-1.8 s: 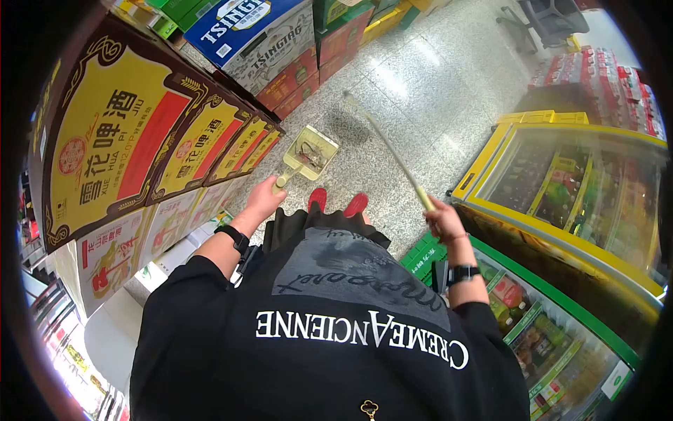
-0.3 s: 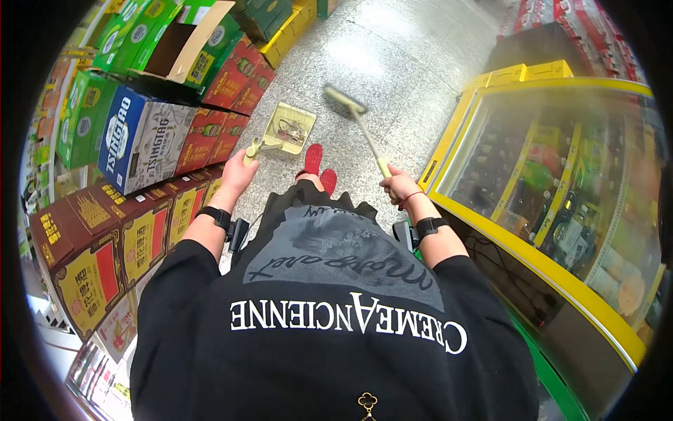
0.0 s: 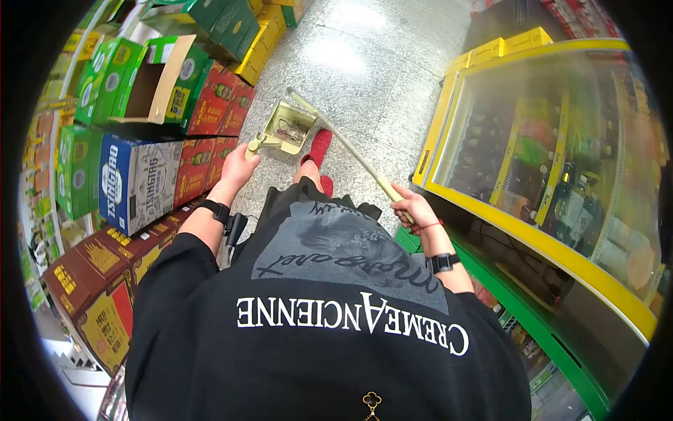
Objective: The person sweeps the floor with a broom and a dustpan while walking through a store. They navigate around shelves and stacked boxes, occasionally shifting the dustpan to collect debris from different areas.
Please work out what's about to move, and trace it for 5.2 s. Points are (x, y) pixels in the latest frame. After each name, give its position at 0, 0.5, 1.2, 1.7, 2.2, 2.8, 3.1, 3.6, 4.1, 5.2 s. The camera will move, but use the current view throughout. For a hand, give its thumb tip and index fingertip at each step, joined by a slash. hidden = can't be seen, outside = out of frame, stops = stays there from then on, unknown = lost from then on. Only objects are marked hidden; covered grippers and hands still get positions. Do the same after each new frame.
pale yellow long-handled dustpan: (287, 128) (315, 81) (331, 48) (353, 28) (395, 4) outside outside outside outside outside
pale yellow broom: (345, 145) (428, 120) (409, 74) (430, 59) (455, 23) (430, 9) outside outside outside outside
left hand: (257, 156)/(252, 148) (283, 100)/(278, 95) (302, 60)/(298, 57) (323, 37)/(317, 34) (367, 6)/(359, 4) outside outside outside outside outside
right hand: (393, 206)/(392, 185) (428, 145)/(429, 144) (435, 125)/(435, 120) (436, 93)/(435, 89) (482, 57)/(479, 57) (462, 37)/(457, 37) (476, 21)/(471, 22) (471, 9)/(474, 11) outside outside

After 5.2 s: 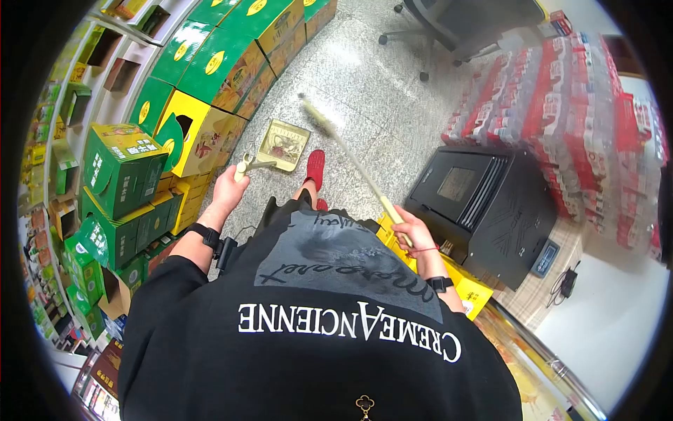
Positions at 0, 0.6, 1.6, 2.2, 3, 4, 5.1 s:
pale yellow long-handled dustpan: (283, 146) (280, 97) (317, 37) (342, 4) outside outside outside
pale yellow broom: (352, 160) (372, 102) (374, 30) outside outside outside outside
left hand: (246, 178)/(241, 174) (250, 131)/(245, 127) (289, 67)/(281, 69) (321, 19)/(313, 20) outside outside outside
right hand: (395, 228)/(394, 208) (389, 148)/(391, 138) (402, 57)/(397, 49) (433, 12)/(431, 11) outside outside outside

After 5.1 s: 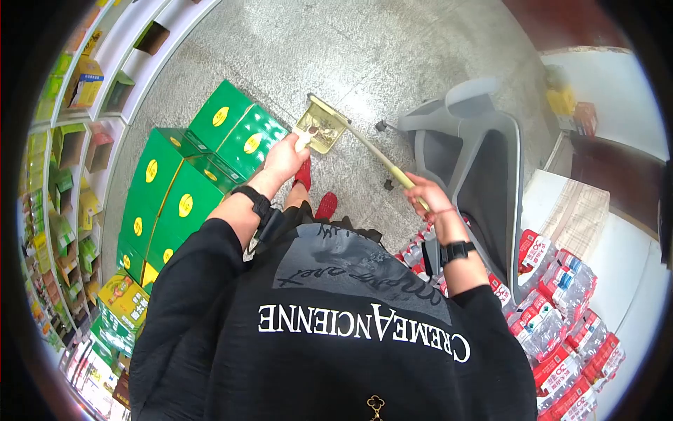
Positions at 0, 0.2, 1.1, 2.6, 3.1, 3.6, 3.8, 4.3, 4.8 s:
pale yellow long-handled dustpan: (320, 127) (309, 106) (306, 31) outside outside outside (496, 2) (513, 14) outside
pale yellow broom: (370, 146) (375, 113) (374, 20) (444, 3) outside (518, 43) (513, 30) (539, 61) (510, 9)
left hand: (306, 150)/(299, 140) (289, 135)/(284, 125) (274, 43)/(267, 41) outside outside outside outside outside outside
right hand: (406, 191)/(405, 173) (402, 169)/(405, 153) (398, 46)/(399, 45) (437, 9)/(439, 16) (474, 10)/(471, 16) (509, 44)/(508, 47) (515, 39)/(512, 43) (534, 64)/(533, 68) (521, 20)/(517, 26)

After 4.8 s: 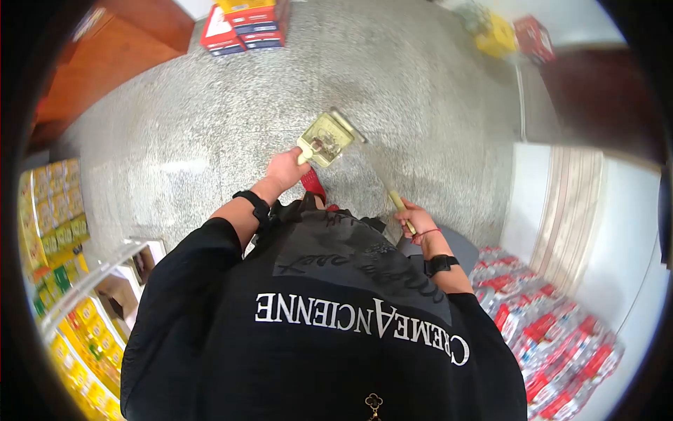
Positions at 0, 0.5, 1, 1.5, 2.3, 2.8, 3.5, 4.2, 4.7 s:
pale yellow long-handled dustpan: (325, 140) (214, 144) (163, 176) (145, 209) (162, 293) (180, 326) (179, 347) (197, 375) (214, 385)
pale yellow broom: (374, 169) (305, 93) (179, 142) (140, 133) (125, 237) (158, 300) (145, 321) (168, 365) (193, 373)
left hand: (305, 164)/(300, 155) (215, 183)/(211, 183) (170, 207)/(172, 210) (160, 233)/(164, 236) (172, 300)/(178, 301) (188, 327)/(193, 327) (187, 352)/(192, 352) (201, 374)/(206, 374) (217, 384)/(221, 383)
right hand: (398, 215)/(400, 197) (328, 115)/(334, 103) (206, 122)/(208, 119) (153, 126)/(155, 120) (121, 222)/(123, 214) (142, 287)/(144, 278) (137, 313)/(139, 306) (152, 359)/(155, 354) (179, 370)/(181, 365)

